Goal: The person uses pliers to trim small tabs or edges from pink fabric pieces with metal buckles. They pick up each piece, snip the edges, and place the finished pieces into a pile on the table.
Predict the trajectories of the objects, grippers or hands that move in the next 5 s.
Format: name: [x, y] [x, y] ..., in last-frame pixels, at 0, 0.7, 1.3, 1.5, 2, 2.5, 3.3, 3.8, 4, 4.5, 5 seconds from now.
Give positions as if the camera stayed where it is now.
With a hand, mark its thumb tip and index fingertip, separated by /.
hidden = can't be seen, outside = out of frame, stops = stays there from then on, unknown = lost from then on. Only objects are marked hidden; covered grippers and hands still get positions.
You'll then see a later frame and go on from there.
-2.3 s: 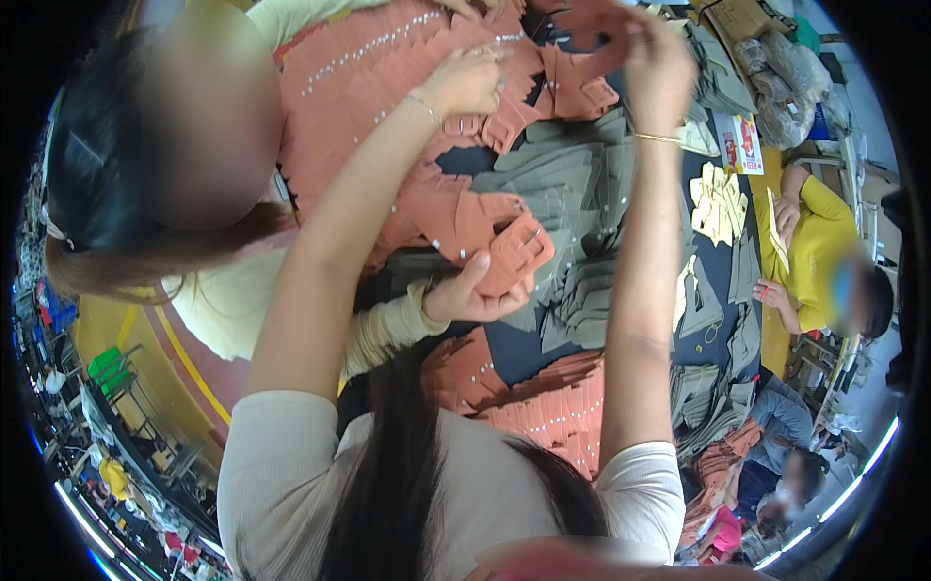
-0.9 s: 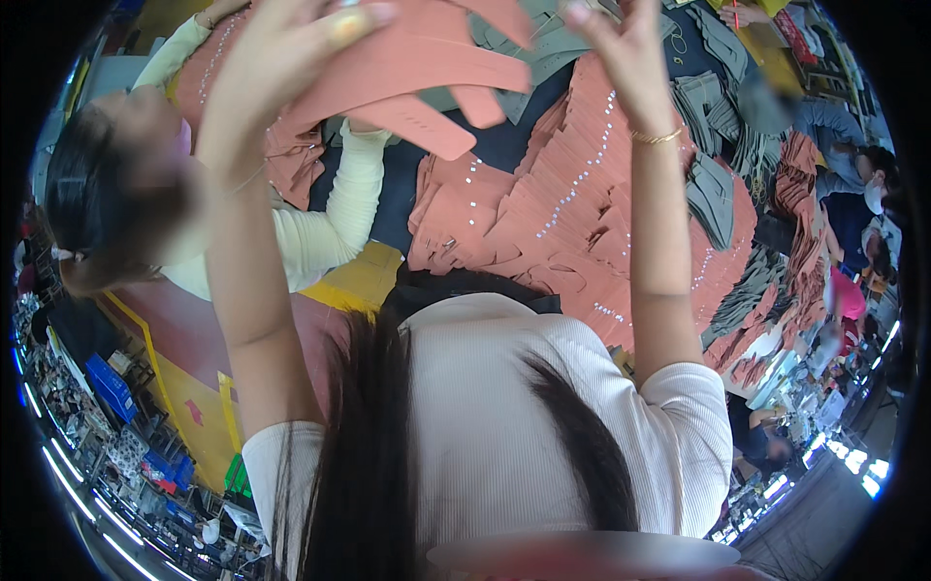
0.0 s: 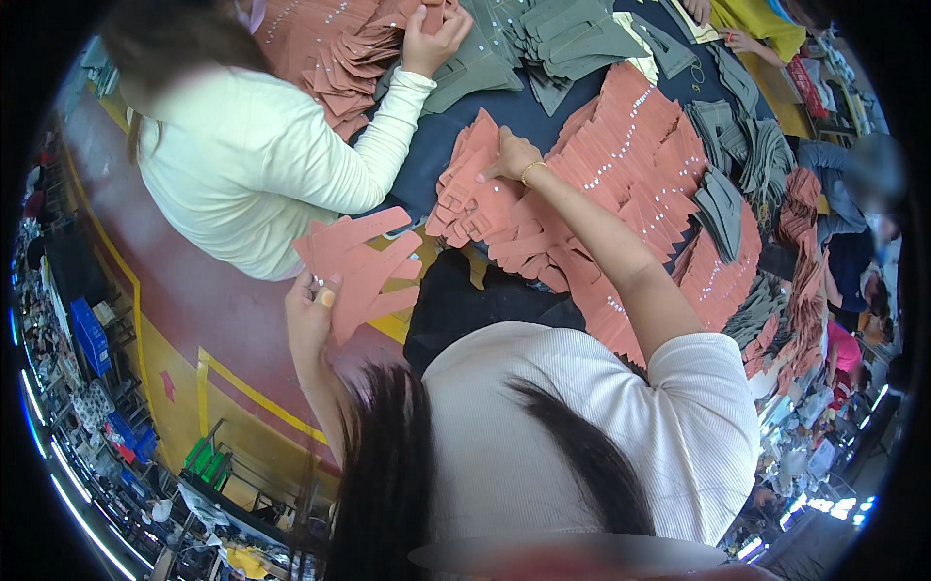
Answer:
bunch of flat pink fabric cutouts: [356, 264] [359, 196] [499, 89] [535, 101] [521, 109] [522, 110] [533, 105] stops
stack of pink buckled fabric pieces: [468, 186] [444, 211] [620, 177] [667, 194] [654, 189] [664, 211] [661, 303] [667, 319] [659, 305] [568, 287] [554, 277]
left hand: [336, 275]/[335, 258] [327, 254]/[317, 229] [460, 128]/[457, 109] [491, 133]/[491, 110] [501, 137]/[504, 131] [501, 129]/[507, 125] [514, 128]/[515, 113] [509, 132]/[505, 148] [486, 159]/[483, 172] [464, 234]/[467, 240] [526, 235]/[559, 258]
right hand: [480, 182]/[501, 145] [458, 211]/[453, 183] [637, 198]/[661, 187] [672, 209]/[697, 198] [658, 199]/[682, 190] [672, 240]/[703, 224] [667, 330]/[693, 319] [665, 343]/[695, 331] [663, 332]/[691, 318] [589, 319]/[618, 287] [577, 285]/[598, 260]

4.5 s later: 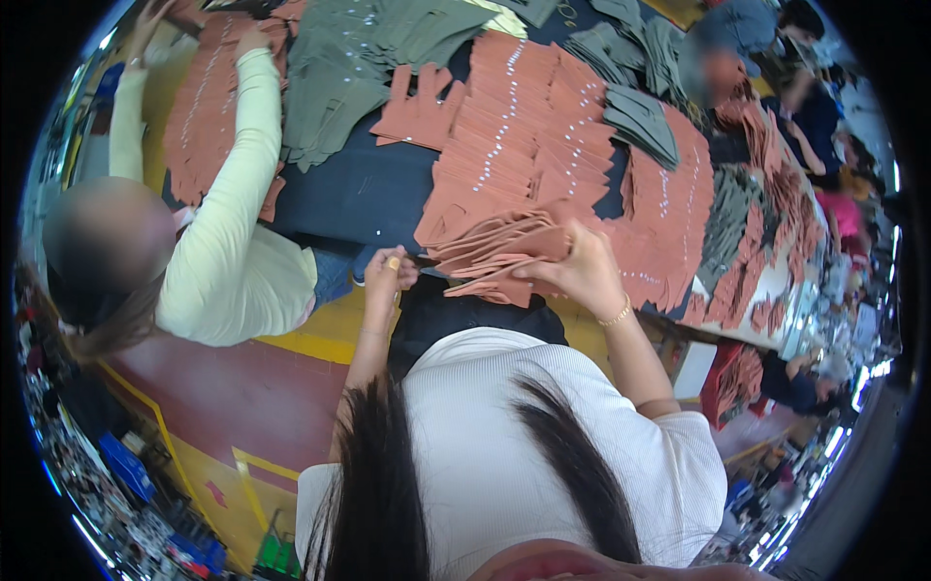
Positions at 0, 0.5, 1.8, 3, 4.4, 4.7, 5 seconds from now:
stack of pink buckled fabric pieces: [498, 251] [495, 253] [543, 133] [525, 120] [525, 120] hidden hidden
left hand: [400, 247]/[407, 252] [445, 222]/[490, 232] [508, 262]/[505, 253] [574, 426]/[576, 408] [626, 383]/[611, 377] [636, 379]/[627, 377] [638, 372]/[628, 376]
right hand: [522, 270]/[542, 228] [511, 248]/[527, 218] [562, 188]/[573, 161] [583, 460]/[591, 450] [649, 425]/[645, 428] [653, 407]/[651, 407] [654, 413]/[654, 417]

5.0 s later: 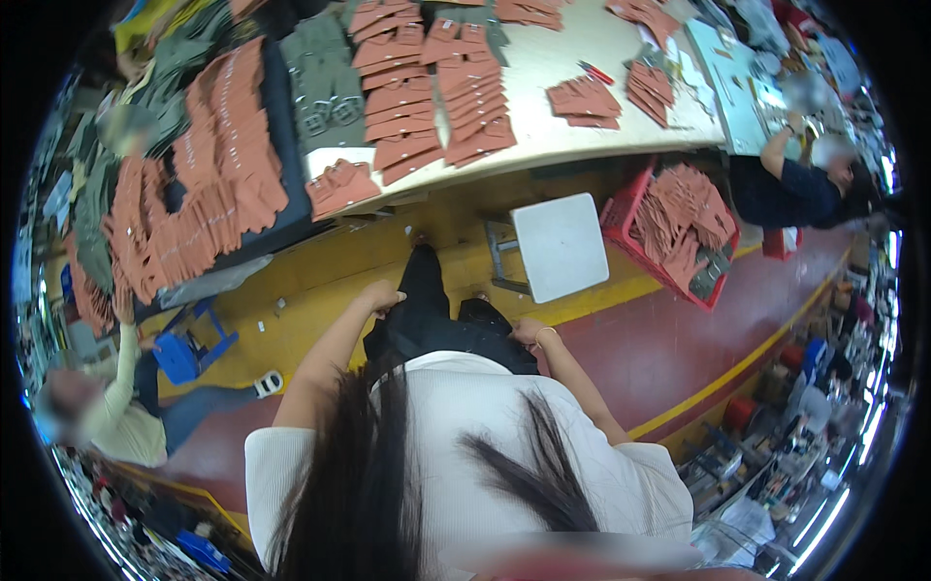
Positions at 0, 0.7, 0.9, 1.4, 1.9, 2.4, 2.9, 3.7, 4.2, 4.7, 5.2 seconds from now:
white-topped metal stool: [559, 247] [558, 244] [554, 245] [468, 310] [371, 344] [301, 337] [240, 342] [240, 342] hidden hidden hidden
blue plastic stool: [180, 352] [180, 352] [180, 352] [180, 352] [180, 352] [180, 352] [376, 372] [521, 250] [525, 236] [546, 193] [546, 193]
left hand: [405, 295]/[388, 307] [536, 266]/[525, 270] [532, 253]/[517, 257] [446, 324]/[447, 320] [378, 364]/[375, 356] [365, 455]/[366, 447] [354, 438]/[360, 420] [495, 265]/[482, 265] [478, 273]/[467, 275] [451, 258]/[442, 265] [478, 177]/[469, 184]
right hand: [508, 335]/[517, 341] [603, 226]/[600, 235] [602, 221]/[592, 229] [502, 254]/[507, 262] [377, 279]/[395, 272] [326, 305]/[332, 284] [356, 358]/[366, 353] [547, 237]/[546, 227] [550, 255]/[552, 241] [585, 301]/[587, 309] [589, 209]/[596, 212]

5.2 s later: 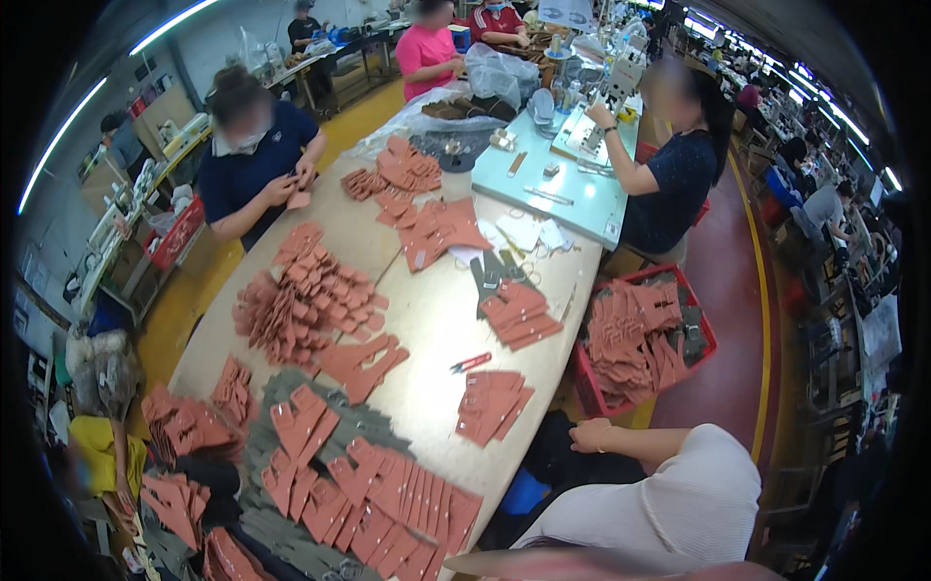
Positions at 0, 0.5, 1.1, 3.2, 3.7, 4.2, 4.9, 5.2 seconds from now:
red-handled thread snips: [471, 362] [471, 362] [471, 362] [471, 362] [471, 362] [471, 362] [461, 360] [461, 392]
left hand: [476, 510]/[475, 515] [483, 485]/[480, 490] [469, 528]/[466, 531] [500, 490]/[467, 480] [477, 492]/[454, 489] [481, 476]/[459, 473] [474, 421]/[444, 421] [459, 417]/[429, 407]
right hand: [572, 451]/[578, 440] [574, 433]/[574, 427] [560, 444]/[566, 445] [537, 383]/[527, 379] [507, 432]/[496, 425] [573, 421]/[563, 422] [464, 362]/[464, 352] [464, 398]/[452, 389]

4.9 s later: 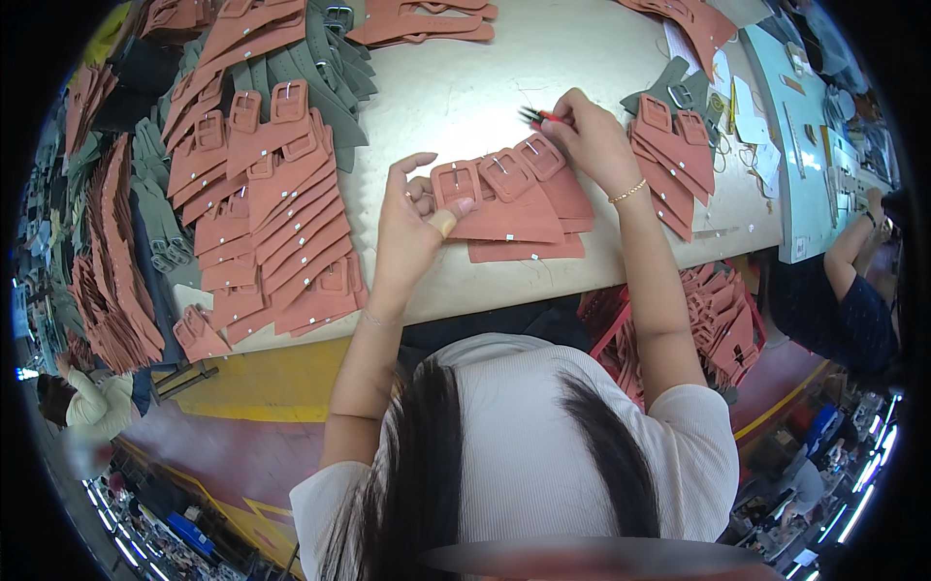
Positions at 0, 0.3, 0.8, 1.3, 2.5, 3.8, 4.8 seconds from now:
red-handled thread snips: [547, 119] [504, 145] [491, 182] [496, 182] [477, 226] [504, 190] [529, 216]
pink fabric piece with two buckles: [495, 203] [481, 190] [472, 200] [479, 200] [468, 188] [442, 198] [444, 191]
left hand: [473, 201]/[439, 161] [460, 174]/[439, 122] [459, 198]/[446, 150] [466, 200]/[455, 149] [476, 234]/[453, 144] [461, 195]/[426, 157] [442, 191]/[413, 158]
right hand: [549, 126]/[562, 117] [496, 157]/[497, 126] [484, 193]/[482, 166] [489, 194]/[487, 167] [483, 214]/[461, 193] [503, 202]/[504, 175] [490, 202]/[503, 190]

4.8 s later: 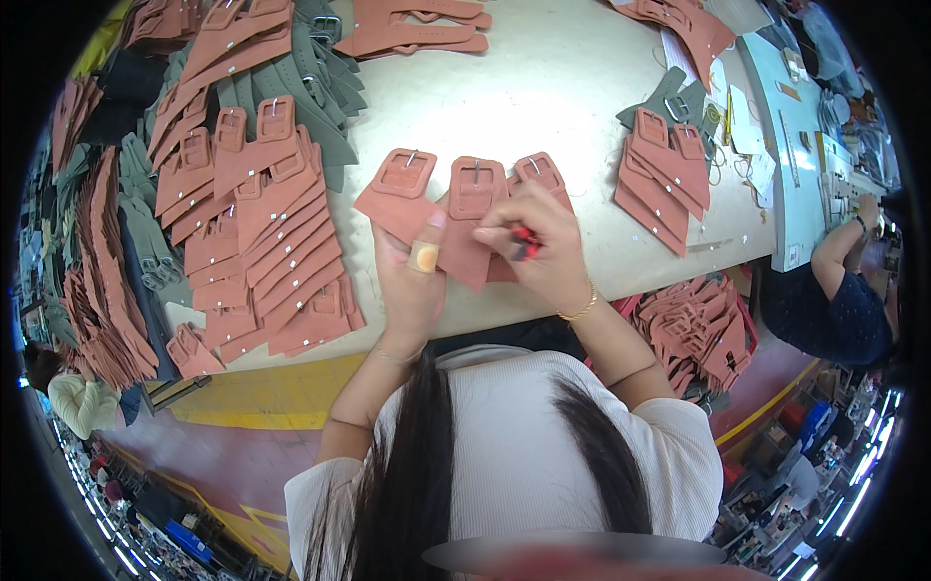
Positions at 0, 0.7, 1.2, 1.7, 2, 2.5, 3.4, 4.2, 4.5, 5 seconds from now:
red-handled thread snips: [524, 241] [552, 174] [513, 202] [508, 213] [507, 208] [510, 215] [486, 249] [541, 143] [538, 142] [560, 129]
pink fabric piece with two buckles: [436, 215] [446, 216] [421, 255] [424, 256] [424, 256] [424, 241] [428, 242] [485, 177] [476, 177] [478, 184]
left hand: [434, 215]/[404, 178] [372, 238]/[406, 176] [416, 223]/[428, 209] [423, 227]/[438, 211] [424, 225]/[437, 212] [422, 200]/[439, 198] [439, 188]/[460, 193] [456, 240]/[458, 191] [410, 232]/[399, 198] [417, 220]/[408, 178]
right hand: [484, 227]/[497, 214] [498, 189]/[497, 183] [517, 227]/[505, 187] [516, 233]/[504, 202] [514, 228]/[505, 200] [518, 237]/[497, 199] [495, 269]/[476, 240] [513, 158]/[493, 146] [506, 163]/[487, 145] [514, 156]/[514, 129]

